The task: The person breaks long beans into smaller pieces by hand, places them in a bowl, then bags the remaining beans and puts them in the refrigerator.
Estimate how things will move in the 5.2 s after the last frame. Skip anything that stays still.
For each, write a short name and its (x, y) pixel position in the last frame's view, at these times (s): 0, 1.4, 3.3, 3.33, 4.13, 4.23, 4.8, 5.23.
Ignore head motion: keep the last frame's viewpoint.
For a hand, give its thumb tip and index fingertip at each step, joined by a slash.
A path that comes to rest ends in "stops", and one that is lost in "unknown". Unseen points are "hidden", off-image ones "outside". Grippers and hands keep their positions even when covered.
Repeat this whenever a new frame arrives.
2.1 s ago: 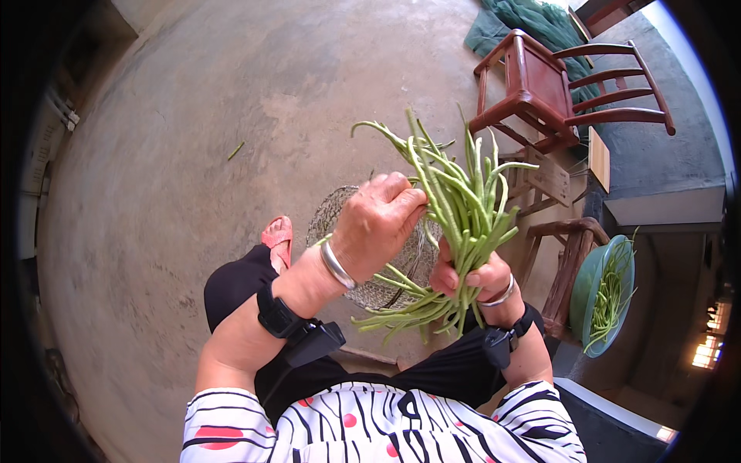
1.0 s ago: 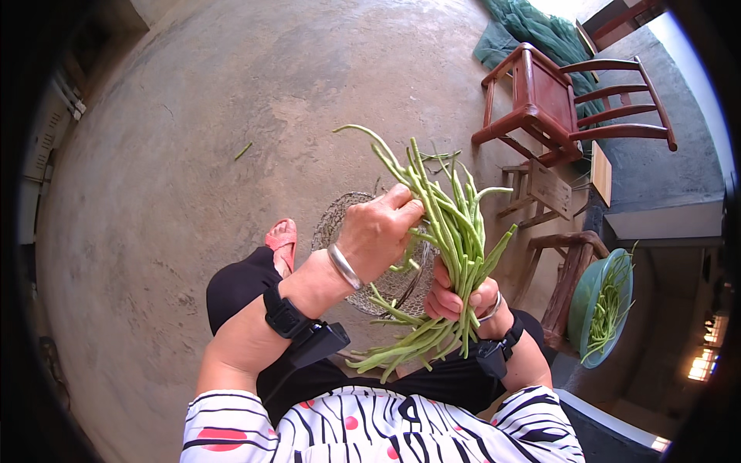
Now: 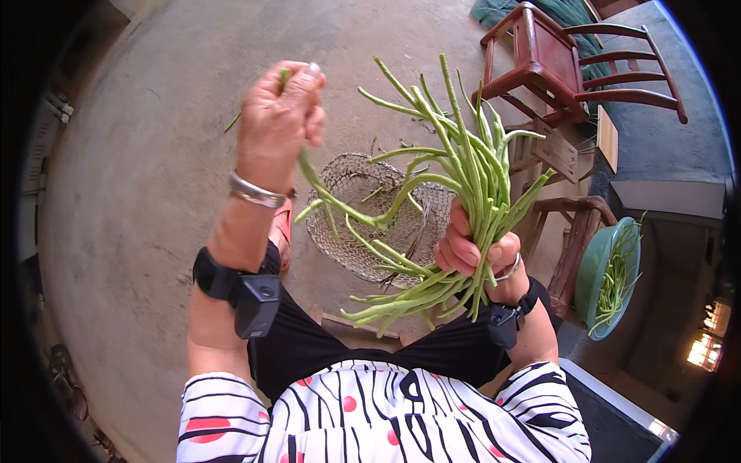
bunch of long green beans: (480, 220) (456, 197) (502, 174) (501, 176) (519, 207) (517, 214) (500, 216) (469, 219)
left hand: (320, 72)/(325, 87) (315, 81)/(317, 92) (446, 234)/(458, 219) (446, 237)/(460, 219) (438, 223)/(438, 241) (425, 209)/(428, 221) (421, 172)/(428, 151) (422, 202)/(422, 198)
right hand: (498, 256)/(465, 229) (448, 218)/(428, 193) (551, 155)/(539, 145) (551, 156)/(540, 145) (567, 192)/(548, 164) (568, 203)/(550, 174) (517, 263)/(483, 234) (477, 268)/(450, 240)

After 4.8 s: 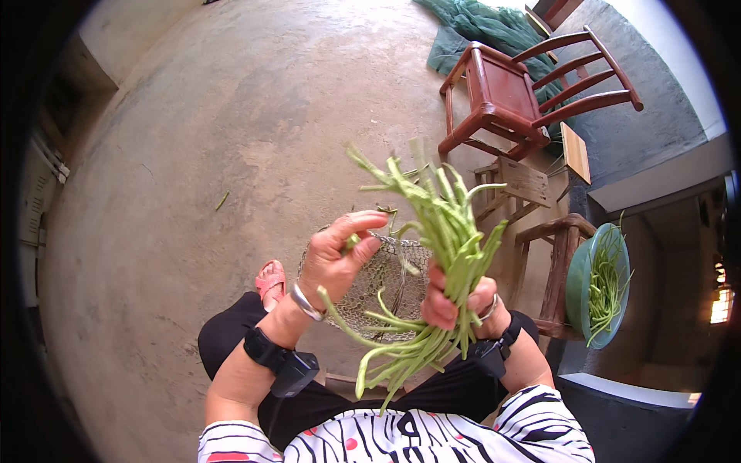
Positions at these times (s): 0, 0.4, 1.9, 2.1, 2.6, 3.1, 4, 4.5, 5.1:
bunch of long green beans: (455, 266) (429, 274) (388, 271) (406, 276) (480, 267) (510, 254) (489, 264) stops
left hand: (379, 242)/(383, 222) (388, 266)/(388, 262) (371, 242)/(378, 234) (373, 236)/(382, 232) (334, 258)/(333, 259) (352, 263)/(352, 261) (403, 294)/(416, 289) (378, 290)/(385, 286) (357, 245)/(360, 257)
right hand: (478, 303)/(443, 285) (442, 314)/(416, 294) (378, 284)/(372, 256) (401, 273)/(386, 260) (503, 269)/(468, 253) (527, 269)/(501, 252) (525, 225)/(495, 208) (523, 232)/(491, 205) (524, 234)/(497, 210)

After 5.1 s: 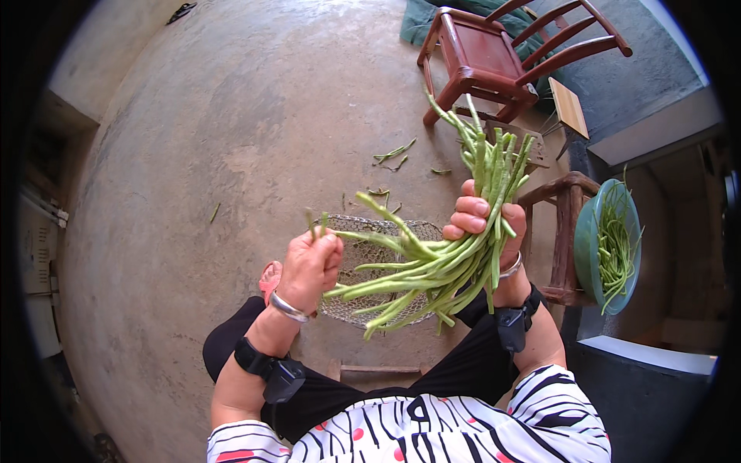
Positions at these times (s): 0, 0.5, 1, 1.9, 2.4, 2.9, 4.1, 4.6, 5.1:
bunch of long green beans: (475, 245) (405, 255) (362, 262) (350, 266) (359, 265) (377, 241) (463, 230) (432, 205) (453, 220)
left hand: (334, 238)/(338, 251) (329, 222)/(341, 228) (332, 242)/(342, 240) (321, 236)/(333, 227) (336, 233)/(348, 223) (352, 256)/(357, 221) (263, 211)/(271, 251) (309, 242)/(304, 234) (324, 301)/(329, 301)
right hand: (512, 205)/(477, 181) (407, 241)/(382, 240) (349, 270)/(340, 257) (342, 262)/(333, 263) (351, 257)/(336, 260) (367, 226)/(356, 234) (504, 188)/(474, 178) (456, 181)/(431, 180) (484, 188)/(455, 189)

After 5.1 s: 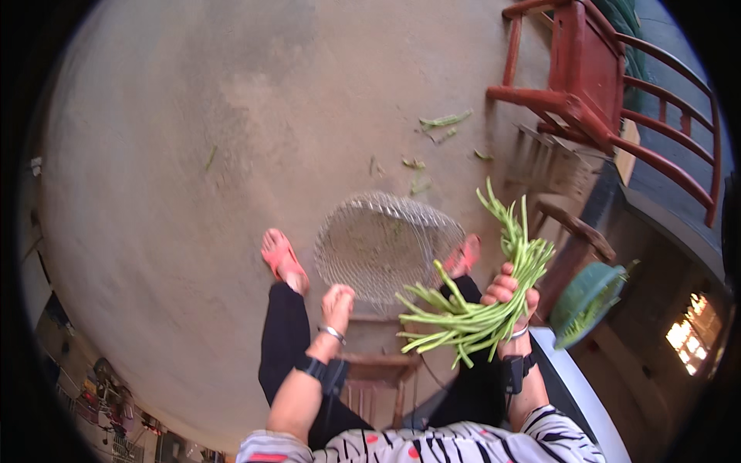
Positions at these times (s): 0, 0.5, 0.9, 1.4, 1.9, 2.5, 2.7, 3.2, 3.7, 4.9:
bunch of long green beans: (498, 303) (592, 430) hidden hidden hidden hidden hidden hidden hidden hidden
left hand: (349, 295)/(354, 294) (294, 386)/(304, 379) (214, 398)/(221, 394) (155, 433)/(152, 436) (123, 426)/(117, 426) unknown
right hand: (535, 294)/(512, 267) (645, 424)/(645, 387) unknown

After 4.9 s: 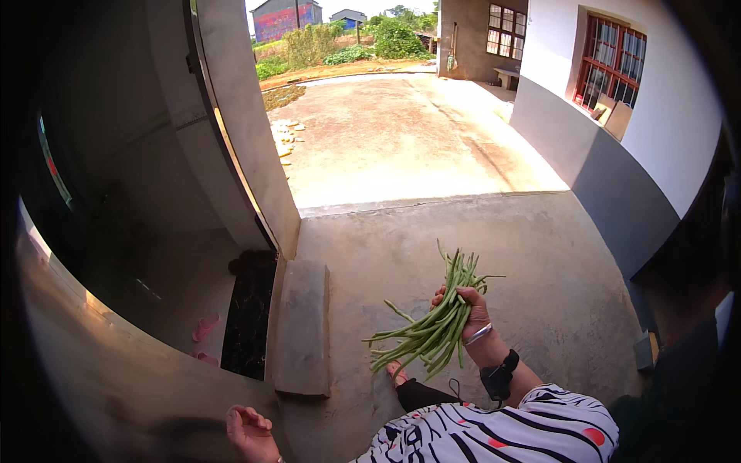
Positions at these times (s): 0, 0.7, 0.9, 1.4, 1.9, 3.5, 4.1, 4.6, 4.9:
bunch of long green beans: (443, 321) (289, 214) (260, 202) (208, 186) (165, 198) (137, 157) (138, 160) (137, 164) (145, 199)
left hand: (232, 416)/(239, 413) (117, 235)/(119, 236) (96, 219)/(99, 221) (78, 228)/(81, 230) (69, 253)/(72, 255) (61, 193)/(63, 196) (83, 185)/(86, 185) (75, 206)/(78, 205) (105, 259)/(108, 258)
right hand: (461, 291)/(446, 292) (291, 189)/(285, 195) (263, 178)/(258, 185) (209, 160)/(203, 169) (163, 178)/(159, 187) (134, 143)/(131, 149) (134, 150)/(132, 155) (134, 152)/(131, 157) (143, 183)/(139, 190)

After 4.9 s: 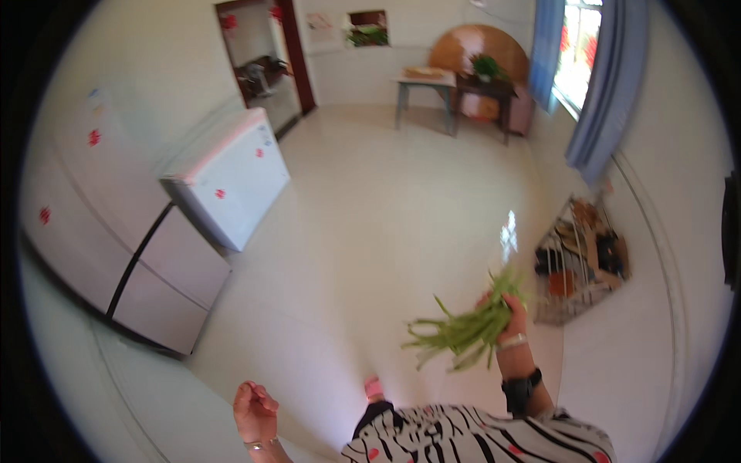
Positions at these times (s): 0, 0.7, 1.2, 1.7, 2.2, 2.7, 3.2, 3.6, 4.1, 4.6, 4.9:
bunch of long green beans: (477, 326) (433, 192) (398, 157) (396, 118) (377, 114) (344, 111) (342, 106) (314, 110) (298, 111) (282, 117) (269, 122)
left hand: (248, 387)/(255, 389) (279, 226)/(283, 227) (285, 180)/(288, 180) (310, 131)/(312, 133) (307, 124)/(307, 123) (285, 127)/(285, 129) (293, 110)/(299, 108) (278, 122)/(281, 121) (270, 124)/(271, 125) (258, 130)/(258, 131) (249, 137)/(249, 139)
right hand: (507, 294)/(493, 294) (434, 181)/(426, 184) (398, 148)/(394, 152) (398, 112)/(395, 115) (381, 108)/(379, 110) (345, 106)/(344, 108) (345, 101)/(343, 103) (315, 106)/(314, 108) (299, 107)/(298, 109) (282, 115)/(281, 117) (269, 119)/(268, 122)

